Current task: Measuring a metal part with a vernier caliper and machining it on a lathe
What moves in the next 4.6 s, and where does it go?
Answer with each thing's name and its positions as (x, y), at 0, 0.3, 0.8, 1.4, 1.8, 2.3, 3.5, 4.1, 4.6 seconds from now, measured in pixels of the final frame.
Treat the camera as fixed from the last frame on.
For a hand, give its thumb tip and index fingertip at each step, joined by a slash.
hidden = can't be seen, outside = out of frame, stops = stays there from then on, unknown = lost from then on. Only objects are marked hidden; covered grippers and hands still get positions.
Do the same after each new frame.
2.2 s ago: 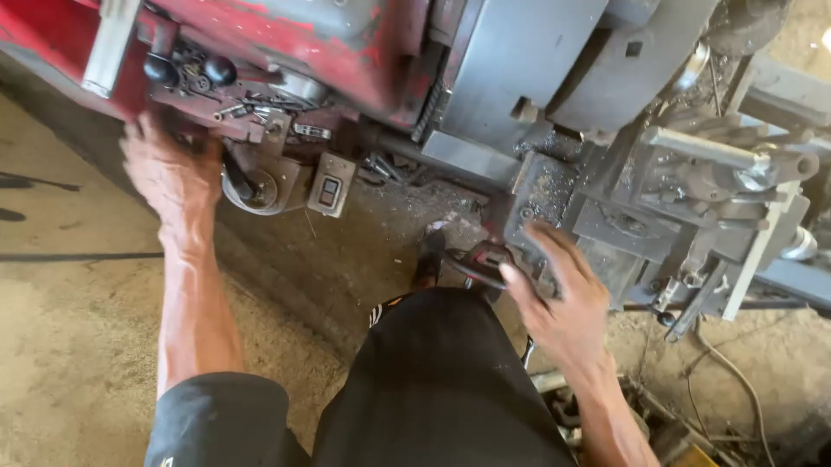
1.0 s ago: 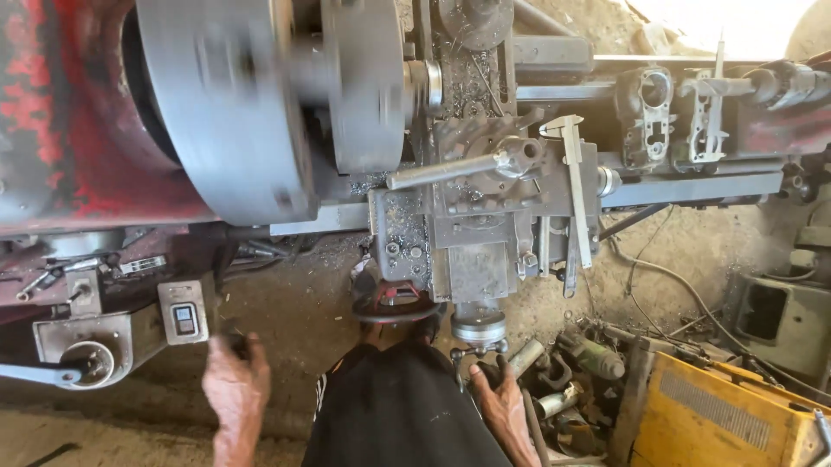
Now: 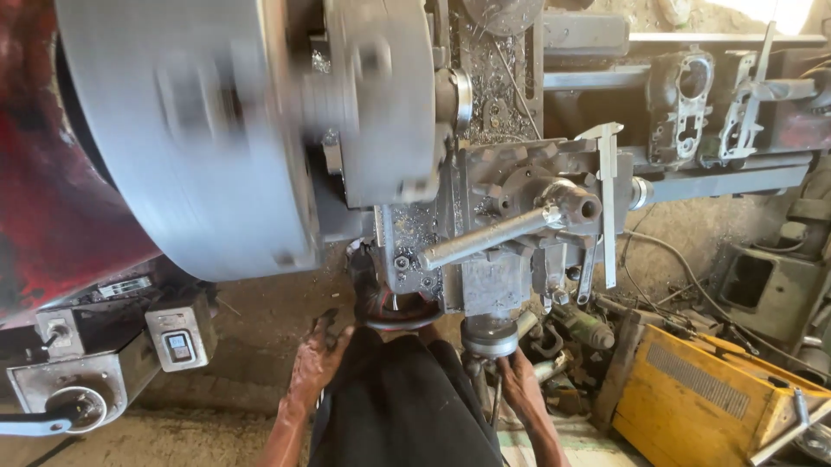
left hand: (346, 329)/(335, 313) (381, 343)/(364, 307) (388, 340)/(385, 304) (389, 338)/(385, 304) (390, 336)/(384, 301) (394, 335)/(383, 299) (400, 332)/(381, 306) stops
right hand: (498, 351)/(499, 339) (480, 359)/(483, 351) (469, 363)/(498, 352) (481, 368)/(480, 364) (482, 369)/(479, 357) (483, 368)/(490, 344) (491, 374)/(490, 350) stops

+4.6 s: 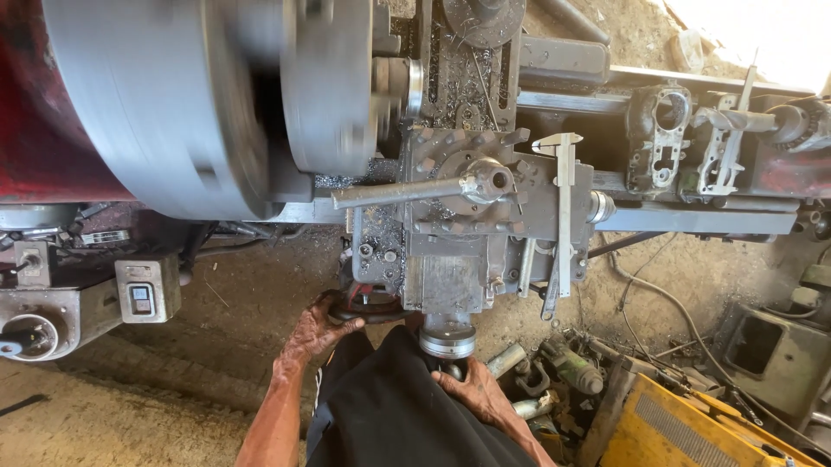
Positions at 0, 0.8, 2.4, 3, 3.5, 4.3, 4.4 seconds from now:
left hand: (362, 321)/(350, 300) (362, 321)/(353, 300) (334, 288)/(329, 276) (369, 322)/(354, 277) (357, 322)/(357, 288) (364, 320)/(355, 286) (364, 320)/(354, 286)

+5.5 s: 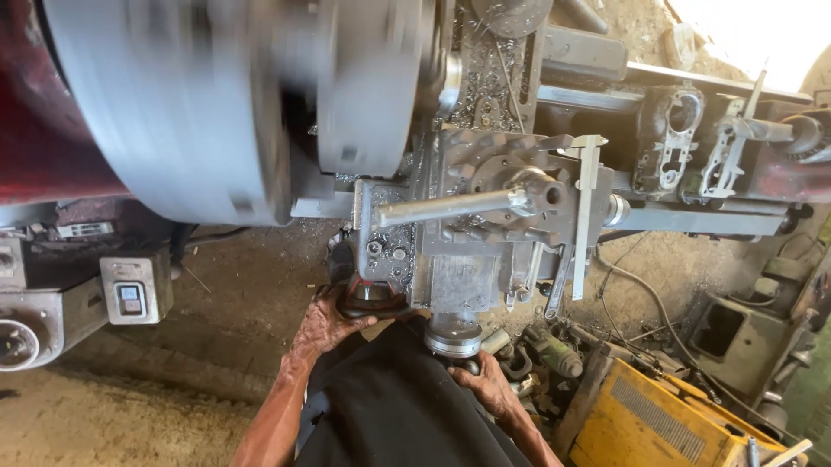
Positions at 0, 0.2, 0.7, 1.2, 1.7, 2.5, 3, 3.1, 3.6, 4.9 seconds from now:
right hand: (451, 369)/(442, 350) (458, 365)/(456, 345) (497, 361)/(467, 338) (497, 361)/(476, 337) (598, 336)/(592, 323) (519, 313)/(541, 292) (511, 310)/(528, 291) stops

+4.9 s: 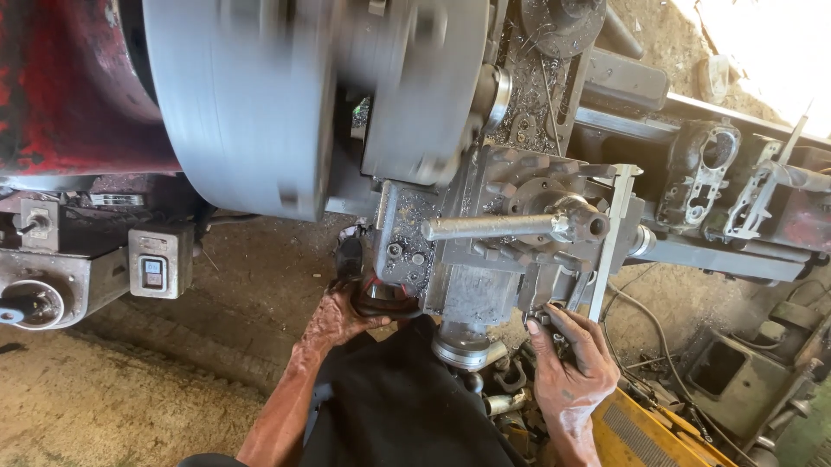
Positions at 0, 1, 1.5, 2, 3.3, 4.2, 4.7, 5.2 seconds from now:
left hand: (389, 320)/(376, 281) (389, 322)/(371, 284) (85, 316)/(52, 354) (26, 253)/outside (382, 327)/(374, 290) (388, 324)/(370, 292) stops
right hand: (531, 323)/(550, 309) (535, 321)/(554, 307) (539, 328)/(559, 311) (571, 371)/(580, 356) (370, 312)/(401, 288) stops

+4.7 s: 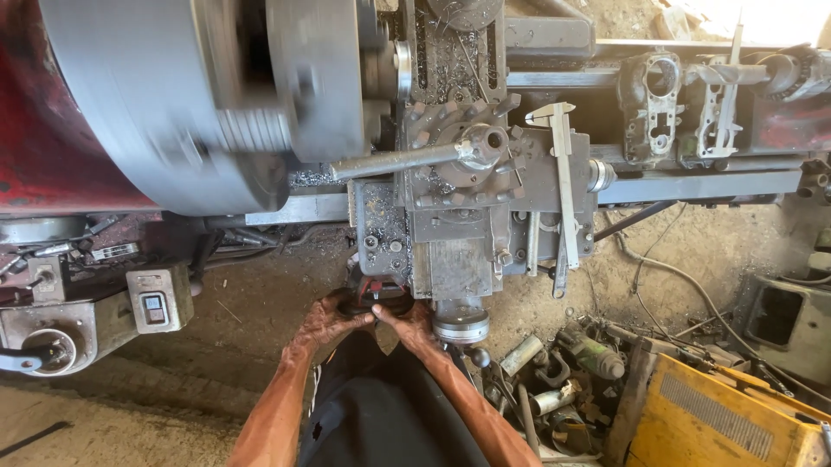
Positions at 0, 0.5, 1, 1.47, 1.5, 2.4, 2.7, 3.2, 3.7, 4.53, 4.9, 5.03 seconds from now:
left hand: (384, 319)/(365, 297) (384, 322)/(364, 301) (381, 319)/(364, 301) (384, 320)/(363, 300) (384, 320)/(364, 300) (383, 318)/(361, 299) (382, 316)/(360, 297) (384, 315)/(360, 297) (384, 315)/(360, 297) (382, 309)/(360, 288) (349, 318)/(344, 290) (338, 304)/(340, 282)
right hand: (367, 308)/(391, 290) (369, 310)/(394, 291) (371, 310)/(396, 290) (373, 306)/(395, 290) (373, 306)/(395, 290) (374, 308)/(396, 292) (374, 308)/(396, 291) (373, 309)/(398, 290) (373, 309)/(396, 291) (370, 308)/(397, 293) (376, 297)/(392, 302) (383, 295)/(399, 306)

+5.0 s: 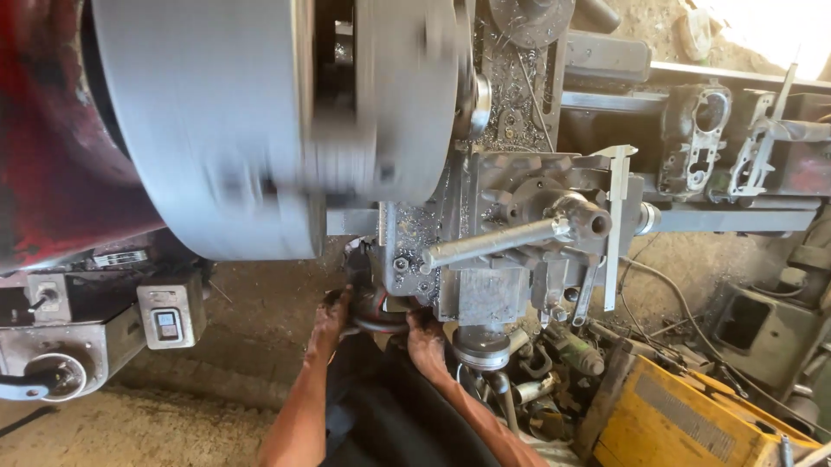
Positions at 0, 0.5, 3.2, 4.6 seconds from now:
silver vernier caliper: (615, 222) (615, 222) (615, 222) (804, 216)
metal lathe control lever: (21, 388) (21, 388) outside hidden
cross-slide crank with silver dial: (482, 352) (482, 352) (426, 447) (507, 416)
left hand: (348, 309)/(353, 287) (365, 316)/(370, 293) (28, 443)/(58, 441) unknown
right hand: (402, 311)/(414, 318) (416, 310)/(415, 324) (423, 457)/(431, 418) outside/(769, 281)

